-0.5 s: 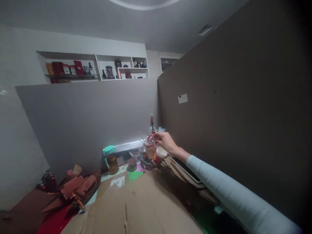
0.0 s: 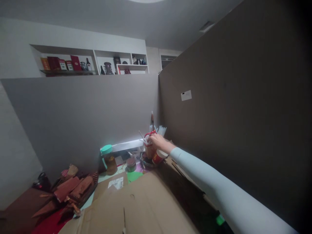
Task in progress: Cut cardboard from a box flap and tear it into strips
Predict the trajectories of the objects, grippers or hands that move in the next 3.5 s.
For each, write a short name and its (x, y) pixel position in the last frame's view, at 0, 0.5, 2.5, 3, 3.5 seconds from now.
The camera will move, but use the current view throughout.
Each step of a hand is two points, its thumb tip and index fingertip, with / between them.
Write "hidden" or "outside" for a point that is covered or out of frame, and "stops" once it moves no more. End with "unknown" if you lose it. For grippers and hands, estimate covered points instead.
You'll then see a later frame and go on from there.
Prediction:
large cardboard sheet: (132, 209) (132, 209) outside (77, 196) (147, 144)
right hand: (147, 144)/(148, 140) (149, 155)/(149, 149) outside unknown

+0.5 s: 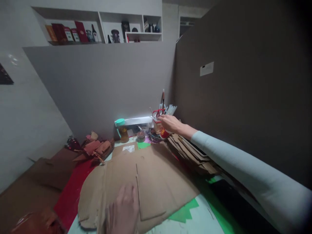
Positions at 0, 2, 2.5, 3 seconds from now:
large cardboard sheet: (139, 185) (134, 190) (102, 147) (166, 104)
left hand: (129, 187)/(131, 189) (20, 233)/(34, 204) unknown
right hand: (158, 128)/(158, 124) (160, 207)/(146, 198) (194, 181)/(178, 182) unknown

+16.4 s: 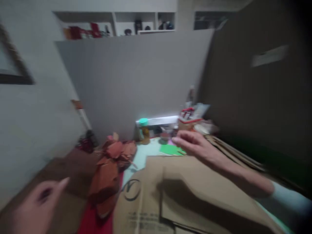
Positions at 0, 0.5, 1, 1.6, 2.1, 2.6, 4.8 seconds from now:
right hand: (170, 142)/(179, 151) outside outside outside outside/(294, 214) outside/(279, 212) outside/(297, 203)

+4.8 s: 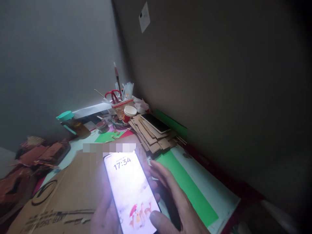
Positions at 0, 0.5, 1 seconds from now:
black smartphone: (133, 194) (135, 192) (141, 195)
right hand: (149, 213)/(150, 162) (150, 227)/(142, 164) (153, 183)/(145, 165)

